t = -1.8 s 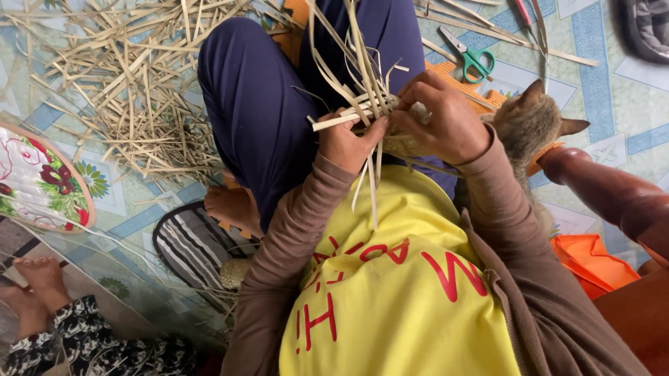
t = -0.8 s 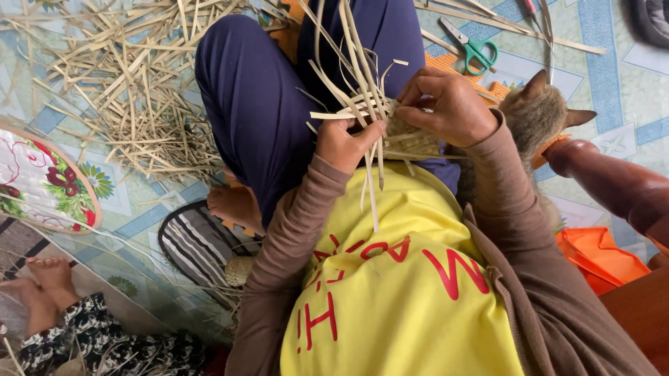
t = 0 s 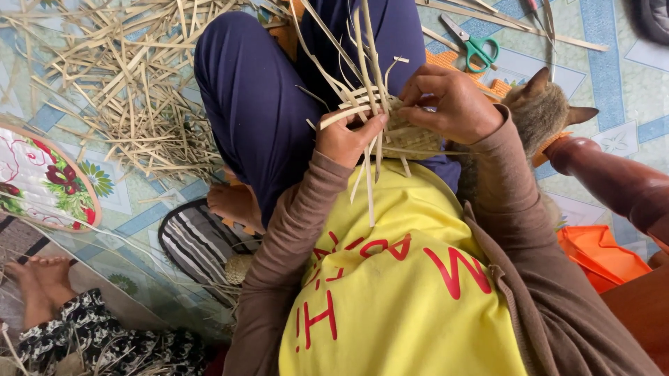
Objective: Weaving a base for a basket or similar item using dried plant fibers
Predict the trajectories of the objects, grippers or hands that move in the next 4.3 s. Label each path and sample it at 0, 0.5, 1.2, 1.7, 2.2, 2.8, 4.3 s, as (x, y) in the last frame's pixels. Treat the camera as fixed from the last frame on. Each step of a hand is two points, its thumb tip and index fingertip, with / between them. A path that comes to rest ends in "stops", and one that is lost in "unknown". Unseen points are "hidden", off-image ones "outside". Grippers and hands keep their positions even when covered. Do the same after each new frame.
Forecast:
partly woven straw basket with loose strips: (399, 121) (398, 122) (400, 113) (402, 114) (386, 93) (385, 88) (393, 101)
left hand: (381, 118)/(378, 114) (380, 120)/(378, 113) (383, 121)/(379, 116) (387, 120)/(381, 115) (372, 107)/(369, 96) (380, 111)/(368, 98) (384, 120)/(373, 107)
right hand: (406, 116)/(410, 110) (394, 104)/(404, 104) (386, 103)/(394, 95) (378, 77)/(386, 72) (399, 103)/(396, 93) (394, 135)/(388, 128) (364, 82)/(366, 76)

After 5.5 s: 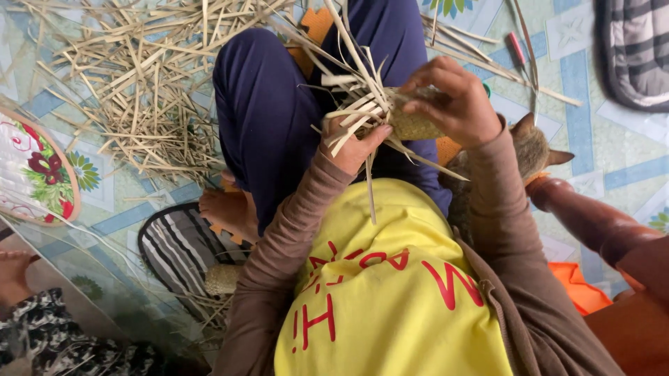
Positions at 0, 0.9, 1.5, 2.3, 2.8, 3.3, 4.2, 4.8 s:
partly woven straw basket with loose strips: (400, 112) (396, 103) (394, 104) (396, 105) (396, 93) (396, 95) (400, 100) (400, 102)
left hand: (387, 129)/(379, 113) (391, 117)/(383, 109) (384, 124)/(386, 115) (379, 116)/(377, 118) (385, 111)/(382, 109) (379, 117)/(380, 109) (390, 115)/(388, 111) (381, 106)/(387, 116)
right hand: (400, 106)/(406, 92) (391, 125)/(385, 119) (388, 126)/(379, 106) (390, 121)/(395, 117) (392, 111)/(407, 87) (382, 117)/(388, 103) (419, 88)/(423, 89) (421, 85)/(427, 88)

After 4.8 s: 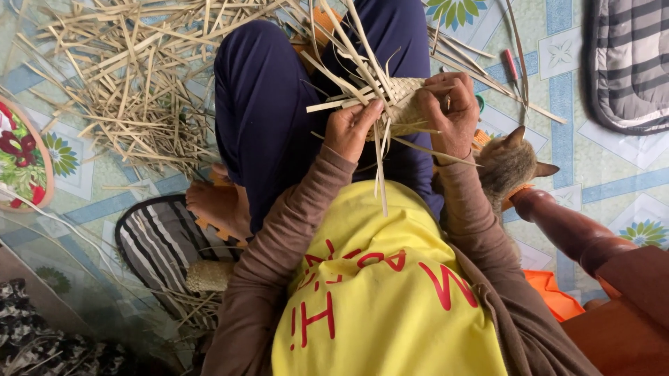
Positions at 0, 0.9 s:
left hand: (381, 105)/(385, 115) (383, 121)/(383, 113)

